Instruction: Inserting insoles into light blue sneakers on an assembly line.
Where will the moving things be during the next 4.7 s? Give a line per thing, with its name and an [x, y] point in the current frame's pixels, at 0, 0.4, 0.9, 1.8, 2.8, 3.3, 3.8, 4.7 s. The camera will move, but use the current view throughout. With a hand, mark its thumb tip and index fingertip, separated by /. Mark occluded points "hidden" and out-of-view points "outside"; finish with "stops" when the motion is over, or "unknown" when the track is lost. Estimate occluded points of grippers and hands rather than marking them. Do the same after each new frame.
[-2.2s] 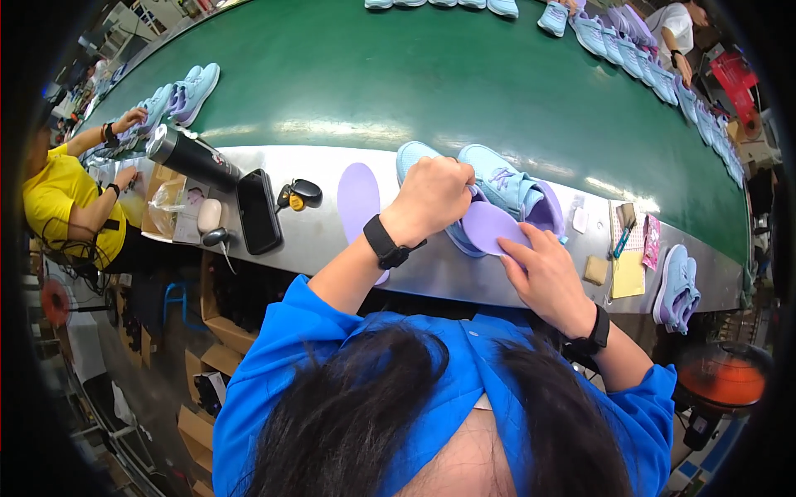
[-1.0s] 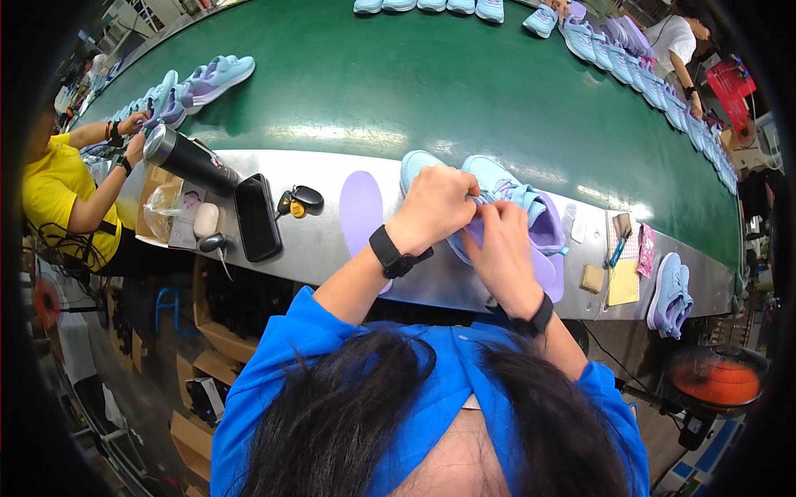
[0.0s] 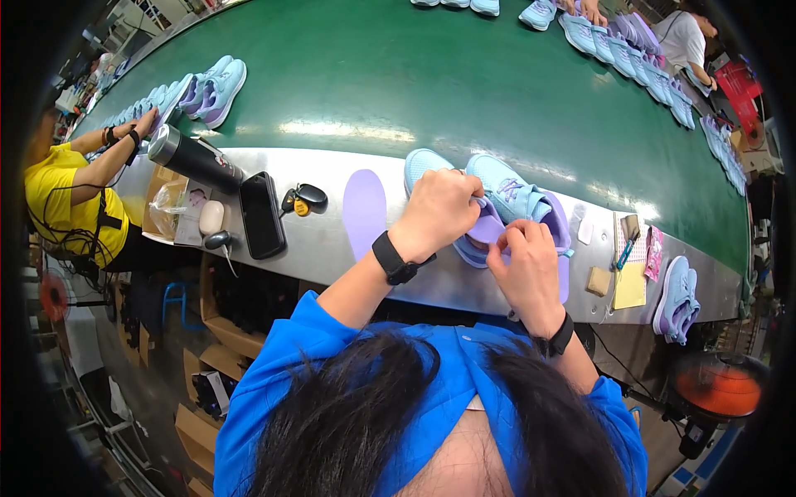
light blue sneaker: [445, 205] [444, 204] [444, 206] [444, 207] [448, 207] [446, 197] [425, 170] [283, 90]
light blue sneaker: [517, 199] [517, 199] [517, 199] [517, 199] [517, 199] [502, 202] [482, 190] [327, 95]
purple insole: [560, 266] [560, 266] [560, 266] [560, 266] [560, 266] [560, 266] [560, 266] [610, 265]
left hand: [470, 201]/[475, 195] [469, 200]/[476, 195] [472, 202]/[475, 194] [474, 201]/[477, 194] [480, 214]/[482, 198] [516, 269]/[511, 219] [474, 259]/[452, 192] [366, 217]/[350, 161]
right hand: [492, 249]/[504, 244] [481, 244]/[497, 226] [486, 242]/[489, 238] [483, 234]/[492, 231] [482, 234]/[486, 236] [531, 233]/[541, 220] [551, 261]/[568, 234] [566, 281]/[592, 262]

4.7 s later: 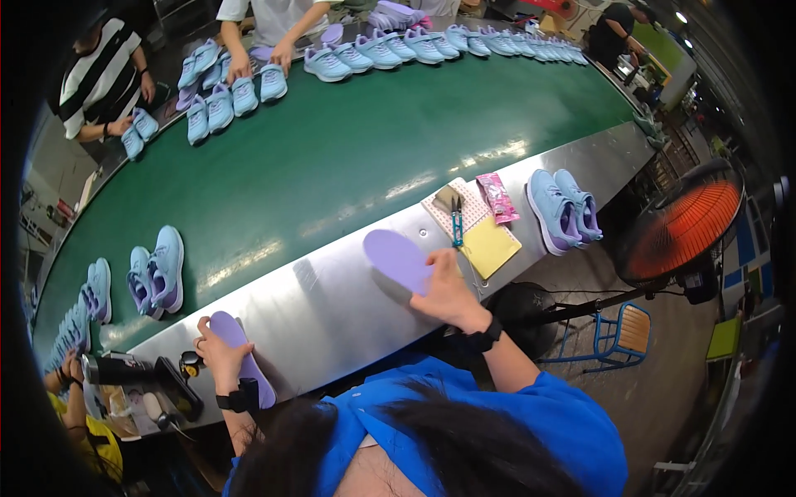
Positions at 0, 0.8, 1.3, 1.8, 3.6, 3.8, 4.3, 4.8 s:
purple insole: [241, 358] [251, 335] [249, 362] [253, 316] [296, 299] stops
purple insole: [410, 266] [562, 211] [292, 298] [360, 257] [375, 306] [362, 307] [356, 305] [355, 305]
light blue sneaker: [551, 212] [553, 194] [287, 255] [293, 308] stops
light blue sneaker: [577, 206] [575, 195] [303, 241] [297, 287] [321, 283] [315, 285] stops
left hand: [243, 351]/[203, 318] [222, 313]/[225, 309] [244, 309]/[248, 321] [332, 294]/[324, 288] [351, 269]/[345, 264] stops
right hand: [417, 293]/[427, 260] [563, 203]/[575, 200] [338, 292]/[346, 264] [392, 267]/[393, 232] [400, 315]/[401, 293] [392, 312]/[395, 295] [373, 304]/[376, 292] [378, 305]/[372, 284]

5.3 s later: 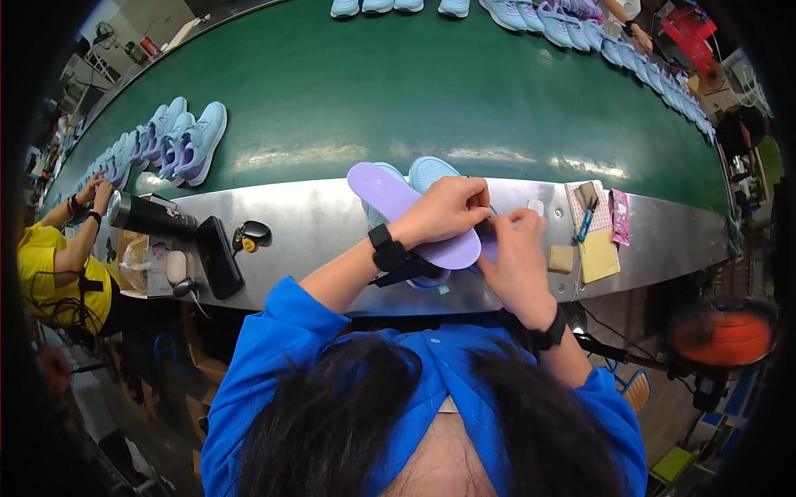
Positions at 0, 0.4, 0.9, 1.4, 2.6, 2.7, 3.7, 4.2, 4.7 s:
purple insole: [412, 214] [411, 215] [412, 213] [414, 216] [415, 215] [415, 214] [413, 218] [399, 241] [541, 235]
purple insole: [496, 248] [495, 247] [491, 241] [487, 236] [492, 243] [493, 243] [484, 242] stops
light blue sneaker: [451, 211] [452, 210] [451, 210] [451, 211] [460, 211] [459, 211] [472, 221] [456, 209] [456, 209]
left hand: [487, 211]/[480, 207] [488, 213]/[480, 209] [488, 210]/[481, 204] [489, 213]/[481, 206] [490, 212]/[483, 204] [490, 212]/[483, 203] [473, 144]/[470, 151] [345, 181]/[359, 199] [419, 252]/[415, 234]
right hand: [485, 247]/[497, 226] [491, 276]/[504, 264] [472, 245]/[485, 234] [489, 249]/[499, 246] [505, 244]/[509, 240] [508, 246]/[511, 244] [486, 239]/[490, 238] [438, 288]/[439, 226] [534, 244]/[549, 210]

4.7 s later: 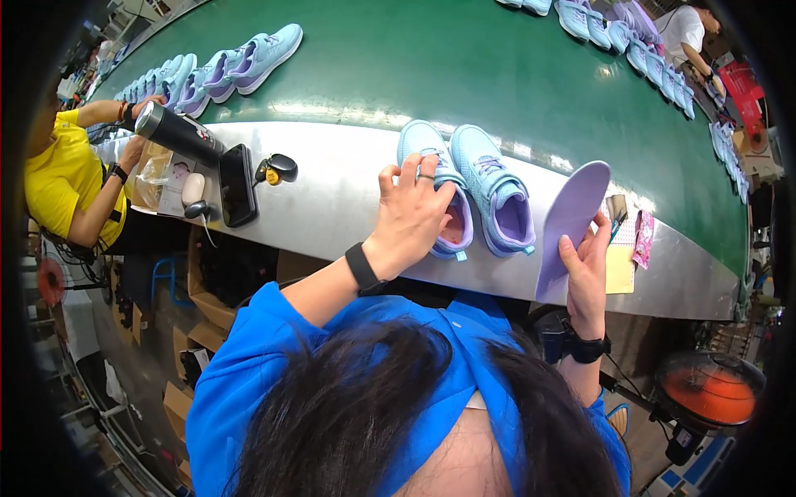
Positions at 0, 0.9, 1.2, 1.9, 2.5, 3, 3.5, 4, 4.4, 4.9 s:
purple insole: [568, 229] [511, 250] [500, 248] [484, 234] [458, 219] [456, 223] hidden hidden hidden hidden
left hand: [444, 217]/[444, 197] [454, 178]/[446, 168] [459, 183]/[451, 175] [461, 181]/[456, 173] [459, 184]/[454, 174] [461, 182]/[454, 174] [458, 178]/[452, 172] [463, 181]/[454, 173] stops
right hand: [560, 235]/[581, 206] [486, 258]/[494, 242] [468, 244]/[475, 229] [451, 214]/[467, 202] [457, 239]/[479, 220] [453, 212]/[460, 215] [463, 229]/[470, 229] [466, 228]/[470, 234] [463, 227]/[469, 226] [458, 230]/[464, 230]

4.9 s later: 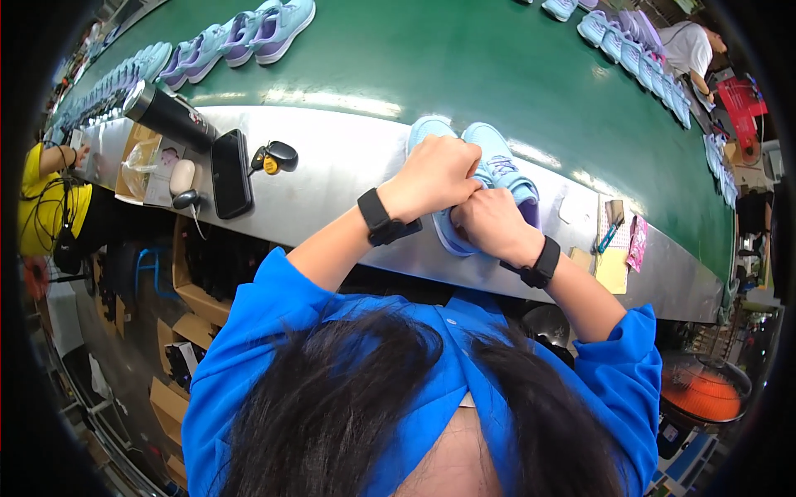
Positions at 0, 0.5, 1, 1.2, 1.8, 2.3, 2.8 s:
light blue sneaker: [502, 178] [502, 178] [500, 178] [498, 183] [499, 186] [504, 187] [508, 195]
left hand: [473, 184]/[463, 174] [467, 185]/[461, 172] [504, 257]/[509, 242] [500, 257]/[495, 254] [503, 255]/[504, 248] [502, 256]/[506, 253] [501, 275]/[500, 256]
right hand: [465, 228]/[471, 228] [463, 221]/[463, 221] [521, 224]/[526, 228] [507, 234]/[515, 236] [504, 231]/[518, 229] [511, 234]/[521, 231] [519, 263]/[511, 255]

